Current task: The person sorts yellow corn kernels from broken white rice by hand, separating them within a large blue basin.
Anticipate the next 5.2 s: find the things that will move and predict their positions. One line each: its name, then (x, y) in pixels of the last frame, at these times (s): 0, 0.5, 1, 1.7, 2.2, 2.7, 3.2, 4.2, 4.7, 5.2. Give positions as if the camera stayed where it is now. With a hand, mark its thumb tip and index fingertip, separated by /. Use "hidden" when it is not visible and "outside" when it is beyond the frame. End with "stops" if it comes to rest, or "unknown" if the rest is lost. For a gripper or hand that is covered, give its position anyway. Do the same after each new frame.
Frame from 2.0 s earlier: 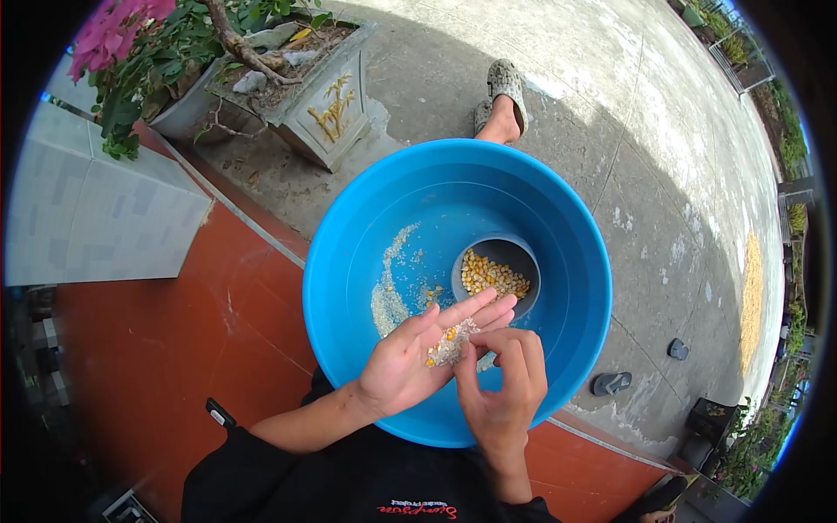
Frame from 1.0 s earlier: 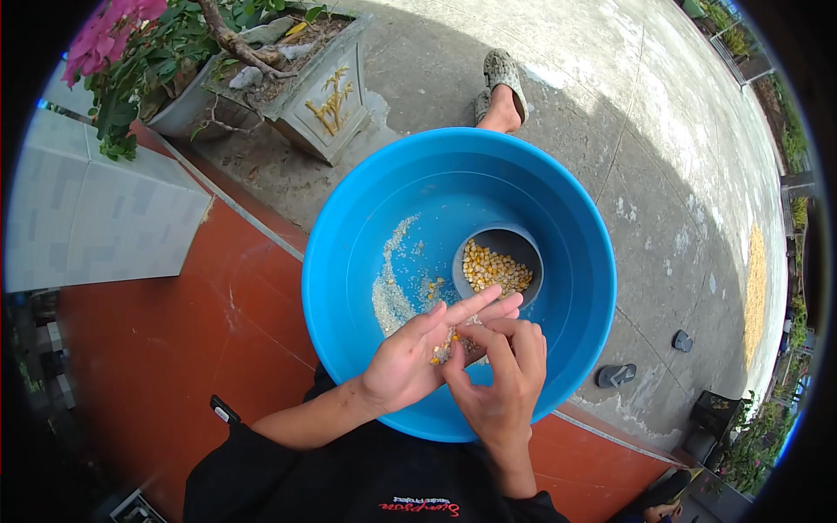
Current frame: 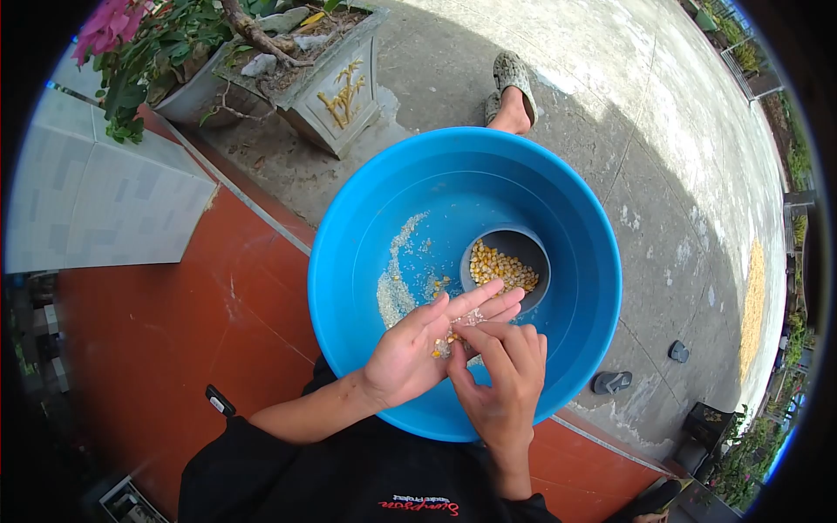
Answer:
handful of broken rice and corn: (451, 337) (459, 333) (456, 329) (451, 323) (455, 327) (458, 330) (458, 330) (457, 330) (460, 321) (461, 321)
right hand: (463, 351)/(463, 330) (481, 342)/(498, 326) (464, 349)/(463, 330) (469, 343)/(470, 334) (482, 336)/(493, 317) (498, 337)/(510, 319) (466, 345)/(474, 329) (502, 331)/(518, 301) (440, 359)/(436, 336) (435, 357)/(442, 342)

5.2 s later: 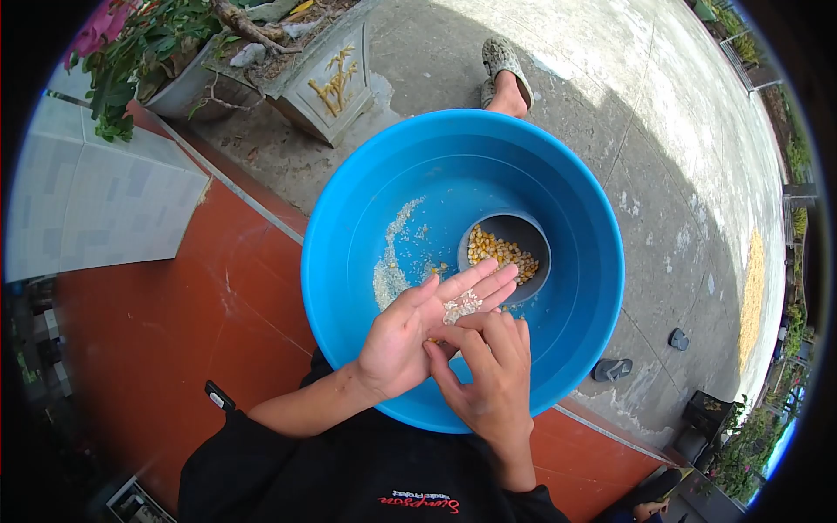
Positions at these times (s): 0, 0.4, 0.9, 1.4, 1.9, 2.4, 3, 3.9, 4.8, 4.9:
handful of broken rice and corn: (459, 310) (460, 311) (461, 311) (455, 321) hidden hidden (462, 377) (445, 343) (438, 320) (436, 316)
right hand: (433, 348)/(440, 333) (444, 346)/(445, 335) (452, 347)/(449, 332) (545, 320)/(574, 289) (579, 388)/(586, 378) (570, 384)/(574, 381) (531, 380)/(545, 373) (510, 355)/(514, 343) (441, 355)/(455, 345) (440, 355)/(454, 345)

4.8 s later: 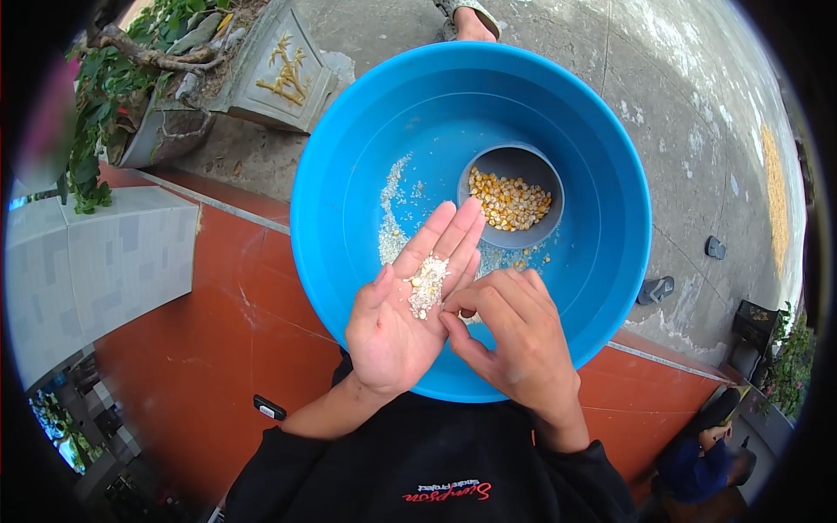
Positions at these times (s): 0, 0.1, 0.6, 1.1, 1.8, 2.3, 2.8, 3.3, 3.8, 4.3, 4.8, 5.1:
handful of broken rice and corn: (426, 285) (425, 281) (433, 284) (444, 287) (445, 280) (438, 290) (434, 287) (431, 288) (441, 307) (446, 293) (451, 280) (448, 278)
left hand: (384, 260)/(450, 202) (380, 252)/(448, 199) (411, 252)/(463, 209) (416, 252)/(479, 210) (453, 310)/(470, 208) (394, 267)/(474, 204) (386, 244)/(463, 202) (389, 243)/(461, 202) (400, 244)/(491, 219) unknown
right hand: (447, 321)/(457, 307) (446, 321)/(455, 308) (499, 289)/(516, 279) (470, 314)/(473, 300) (478, 307)/(479, 287) (458, 320)/(451, 307) (444, 340)/(439, 323) (497, 286)/(502, 264) (456, 305)/(456, 285) (461, 304)/(462, 286) (441, 337)/(428, 322) (444, 323)/(442, 313)

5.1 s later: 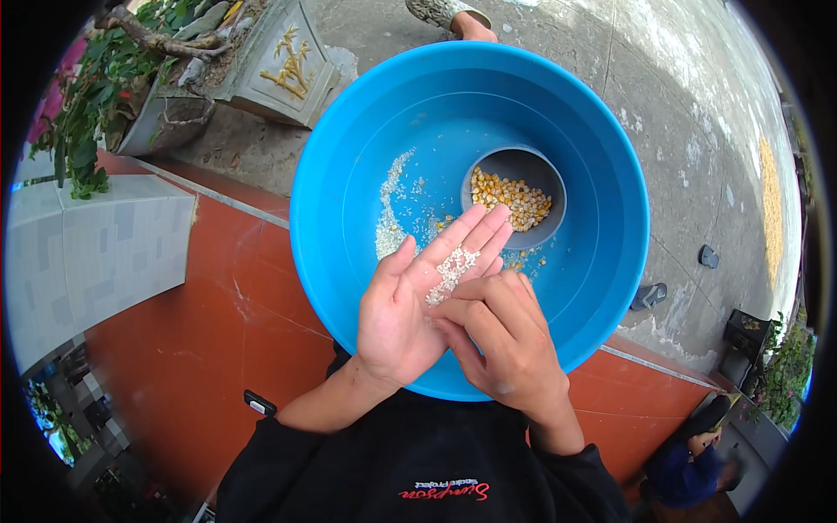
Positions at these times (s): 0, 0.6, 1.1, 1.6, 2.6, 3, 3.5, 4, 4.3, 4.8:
handful of broken rice and corn: (451, 275) (414, 298) hidden hidden hidden hidden hidden (507, 319) (476, 341) (435, 293)
left hand: (406, 231)/(484, 208) (427, 263)/(449, 219) (389, 272)/(421, 240) (463, 341)/(493, 319) (426, 305)/(452, 289) (406, 279)/(413, 277) (433, 290)/(436, 282) (519, 292)/(520, 309) (501, 304)/(510, 339) (396, 259)/(466, 246)
right hand: (446, 319)/(445, 308) (534, 264)/(558, 219) (570, 279)/(591, 250) (558, 297)/(565, 280) (587, 301)/(593, 292) (579, 302)/(583, 294) (567, 310)/(569, 301) (593, 330)/(572, 328) (570, 315)/(554, 304) (462, 329)/(445, 308)

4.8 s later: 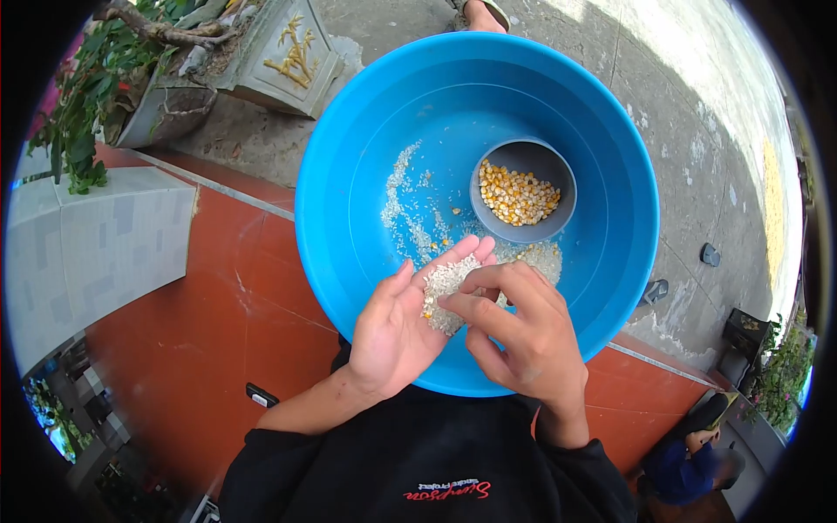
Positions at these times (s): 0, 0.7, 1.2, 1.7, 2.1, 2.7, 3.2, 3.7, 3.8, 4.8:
small gray bowl of corn kernels: (523, 190) (523, 190) (523, 190) (523, 190) (523, 190) (523, 190) (523, 190) (523, 190) (523, 190) (544, 295)
handful of broken rice and corn: (446, 289) (442, 288) (443, 288) (451, 279) (452, 276) (453, 272) (454, 269) (444, 313) (441, 321) (443, 396)
left hand: (407, 254)/(476, 241) (389, 256)/(461, 240) (386, 250)/(461, 233) (396, 250)/(474, 231) unknown
right hand: (472, 326)/(457, 305) (470, 303)/(462, 275) (481, 292)/(484, 271) (459, 315)/(454, 292) (460, 318)/(456, 297) (464, 315)/(458, 295) (474, 310)/(473, 299) (525, 337)/(526, 345) (542, 356)/(544, 367) (589, 377)/(596, 364)

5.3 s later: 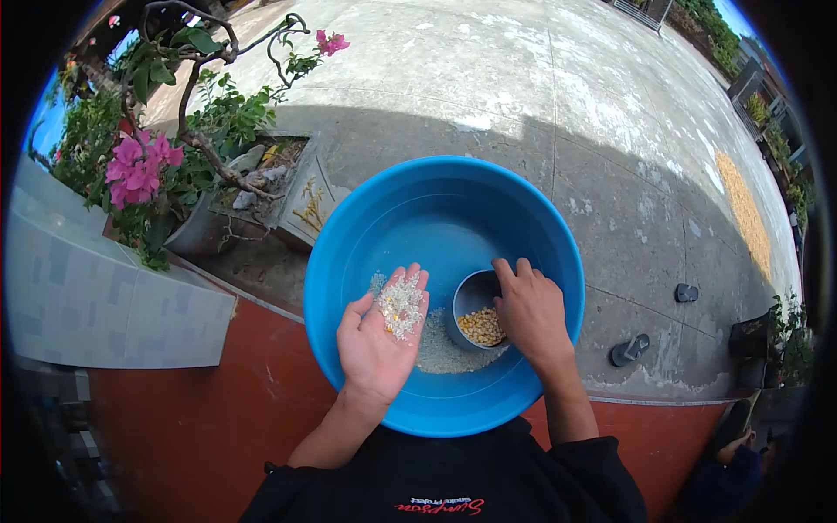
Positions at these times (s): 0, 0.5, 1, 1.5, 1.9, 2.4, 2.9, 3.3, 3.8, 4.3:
large blue plastic basin: (443, 295) (459, 283) (456, 283) (457, 275) (447, 267) (450, 258) (455, 254) (449, 247) (458, 251) (429, 244)
small gray bowl of corn kernels: (483, 310) (475, 245) (465, 236) (476, 217) (462, 206) (473, 198) (465, 186) (456, 193) (467, 205) (456, 228)
handful of broken rice and corn: (399, 305) (415, 265) (409, 260) (408, 273) (384, 283) (386, 266) (375, 241) (360, 221) (392, 253) (390, 261)
left hand: (368, 293)/(401, 269) (385, 250)/(418, 230) (377, 247)/(411, 223) (383, 260)/(411, 235) (361, 273)/(387, 246) (364, 257)/(386, 229) (353, 235)/(374, 204) (345, 219)/(365, 186) (372, 246)/(391, 213) (364, 253)/(383, 226)
right hand: (511, 292)/(507, 278) (502, 214)/(502, 209) (479, 200)/(486, 196) (495, 185)/(507, 185) (475, 170)/(486, 166) (485, 162)/(496, 161) (478, 152)/(485, 147) (474, 160)/(466, 153) (446, 183)/(442, 160) (392, 227)/(388, 221)

